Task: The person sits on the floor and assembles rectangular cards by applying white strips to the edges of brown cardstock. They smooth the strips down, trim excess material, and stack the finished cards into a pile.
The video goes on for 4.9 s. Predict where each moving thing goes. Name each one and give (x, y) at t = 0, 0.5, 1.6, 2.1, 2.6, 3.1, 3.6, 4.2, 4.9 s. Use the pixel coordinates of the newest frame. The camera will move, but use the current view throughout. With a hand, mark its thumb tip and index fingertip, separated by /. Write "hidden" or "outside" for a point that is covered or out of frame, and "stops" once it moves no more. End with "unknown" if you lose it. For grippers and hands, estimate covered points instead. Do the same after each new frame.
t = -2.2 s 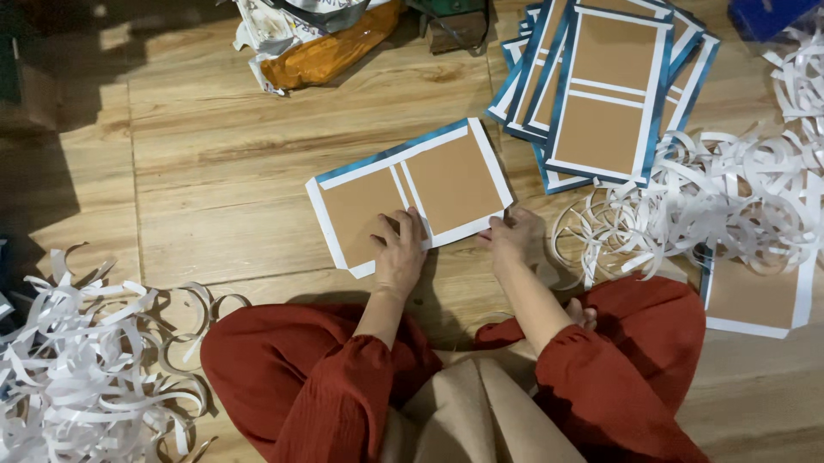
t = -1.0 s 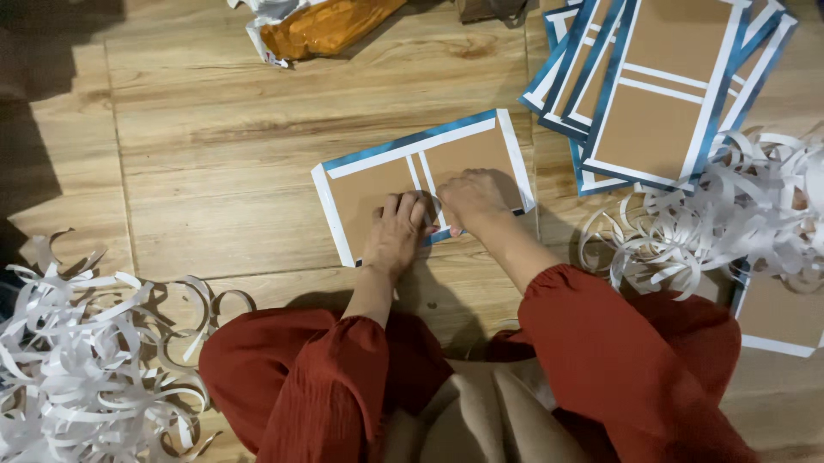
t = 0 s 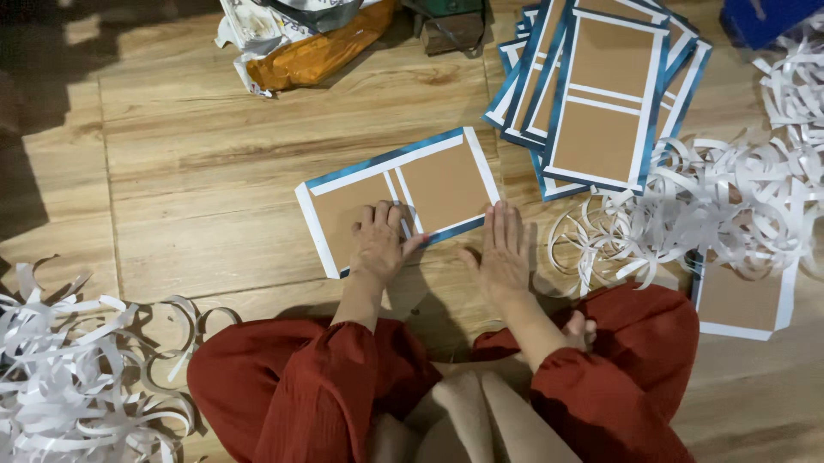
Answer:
brown card with blue and white edges: (400, 202) (401, 198) (404, 199) (403, 196) (401, 201) (408, 202) (419, 216) stops
left hand: (420, 235)/(399, 217) (414, 237)/(397, 214) (401, 225)/(398, 213) (394, 226)/(397, 212) (394, 230)/(395, 217) (377, 216)/(363, 183) (392, 228)/(376, 192) stops
right hand: (453, 256)/(483, 211) (451, 260)/(478, 219) (376, 318)/(357, 299) (407, 299)/(397, 267) (478, 226)/(500, 201) (429, 226)/(445, 190) (430, 198)/(448, 156) (422, 200)/(448, 157) (376, 227)/(402, 181)

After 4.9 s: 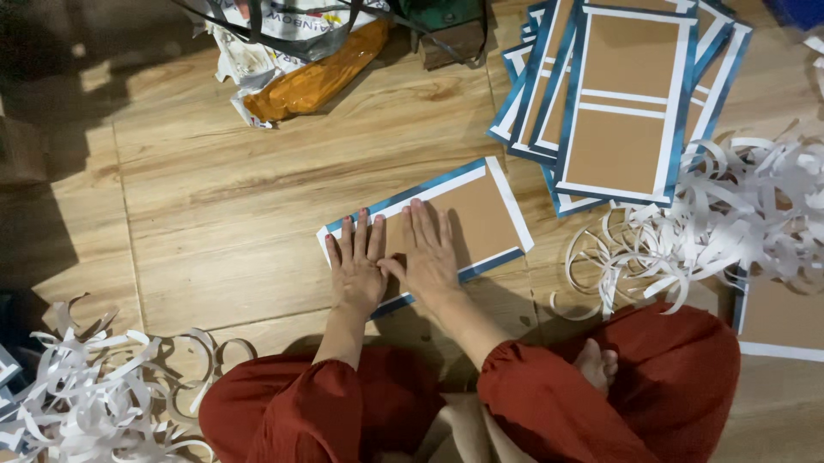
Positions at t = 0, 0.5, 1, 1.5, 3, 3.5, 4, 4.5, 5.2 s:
brown card with blue and white edges: (426, 238) (424, 240) (432, 254) (408, 194) (408, 206) (413, 202) (422, 218) (417, 216) (420, 208)
left hand: (394, 257)/(380, 218) (395, 255)/(378, 218) (398, 281)/(353, 261) (389, 254)/(366, 237) (401, 289)/(370, 244) (402, 285)/(371, 242) (427, 313)/(396, 261) (420, 290)/(425, 268) (432, 292)/(425, 263)
right hand: (379, 259)/(404, 209) (450, 193)/(471, 162) (454, 280)/(469, 275) (465, 219)/(478, 201) (421, 301)/(422, 296) (644, 226)/(640, 217) (485, 264)/(497, 250) (457, 317)/(460, 278) (456, 280)/(461, 257)

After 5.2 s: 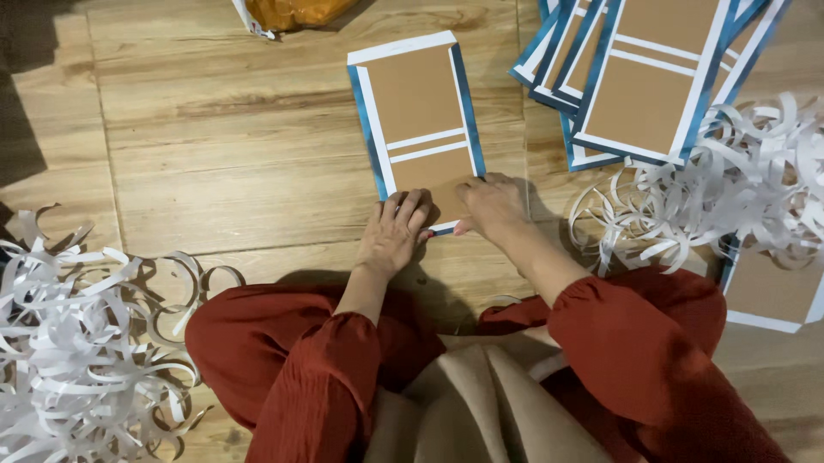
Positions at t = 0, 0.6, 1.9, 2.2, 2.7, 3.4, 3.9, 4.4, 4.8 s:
brown card with blue and white edges: (426, 145) (426, 148) (425, 143) (417, 153) (422, 176) (424, 141) (439, 149) stops
left hand: (430, 235)/(425, 205) (425, 230)/(433, 196) (379, 196)/(361, 179) (387, 185)/(370, 177) (413, 144)/(438, 92) (400, 228)/(406, 184) (405, 227)/(412, 184) (407, 226)/(405, 183) (411, 220)/(405, 177)
right hand: (455, 225)/(462, 203) (440, 250)/(442, 229) (491, 234)/(495, 206) (457, 260)/(461, 239) (516, 205)/(505, 195) (434, 273)/(425, 256) (425, 263)/(415, 251) (416, 253)/(404, 237) (421, 246)/(415, 240)

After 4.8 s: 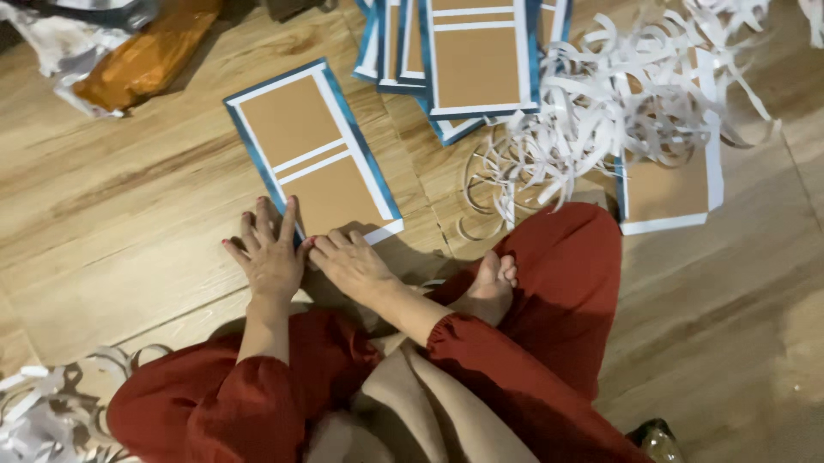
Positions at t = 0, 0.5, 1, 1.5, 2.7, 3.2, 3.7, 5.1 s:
brown card with blue and white edges: (312, 161) (308, 165) (309, 161) (308, 162) (307, 168) (307, 170) (301, 154) (271, 149)
left hand: (312, 240)/(291, 202) (306, 234)/(291, 201) (307, 234)/(292, 201) (303, 233)/(292, 201) (351, 265)/(314, 218) (346, 255)/(322, 220) (346, 235)/(321, 211) (323, 225)/(321, 223)
right hand: (326, 261)/(320, 257) (315, 268)/(317, 264) (315, 263)/(320, 262) (313, 262)/(314, 257) (388, 208)/(394, 193) (370, 247)/(366, 216) (362, 221)/(354, 186) (357, 221)/(354, 206)

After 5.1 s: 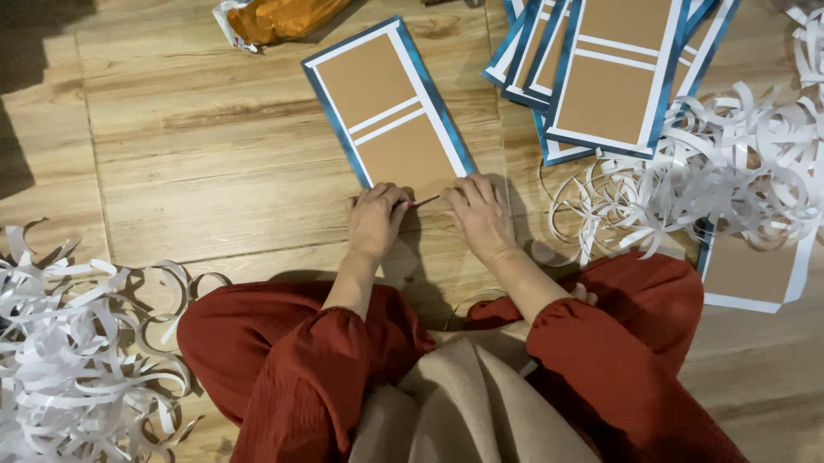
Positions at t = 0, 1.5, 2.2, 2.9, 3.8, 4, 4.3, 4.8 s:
brown card with blue and white edges: (386, 121) (408, 118) stops
left hand: (408, 206)/(406, 205) (403, 226)/(426, 198) (398, 231)/(407, 209) (380, 234)/(386, 200) (420, 199)/(418, 197) stops
right hand: (444, 212)/(447, 197) (434, 208)/(436, 204) (426, 209)/(433, 204) (424, 209)/(431, 203) (453, 207)/(454, 200) (456, 205)/(452, 192) (463, 207)/(468, 195) (470, 202)/(476, 183)

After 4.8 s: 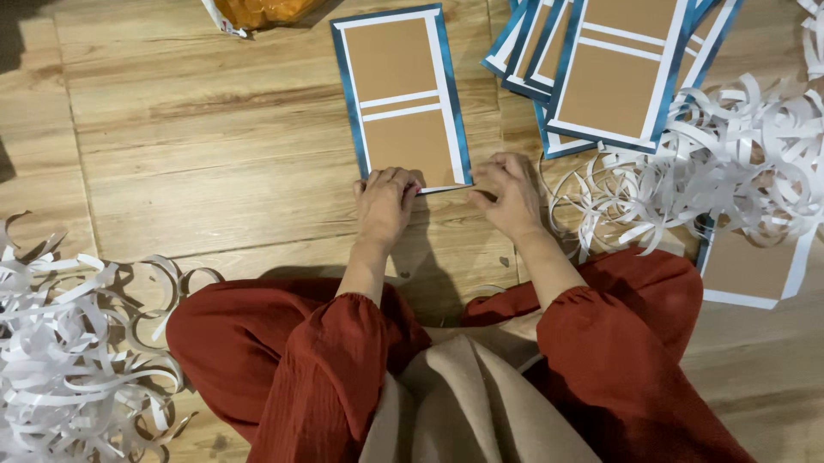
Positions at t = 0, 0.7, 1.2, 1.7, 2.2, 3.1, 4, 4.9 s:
brown card with blue and white edges: (400, 105) (408, 134) (410, 124) (408, 123) (403, 117) (413, 124) (405, 122) (602, 27)
small white paper strip: hidden hidden hidden hidden hidden (384, 212) hidden (432, 189)
left hand: (415, 192)/(413, 189) (423, 225)/(420, 220) (417, 216)/(412, 188) (412, 208)/(419, 172) (420, 204)/(416, 170) (380, 218)/(379, 207) (366, 215)/(358, 186) (390, 223)/(388, 204)
right hand: (468, 196)/(474, 176) (450, 223)/(455, 203) (444, 217)/(455, 192) (443, 211)/(450, 183) (463, 193)/(458, 167) (409, 253)/(403, 216) (465, 193)/(488, 180) (794, 207)/(807, 215)

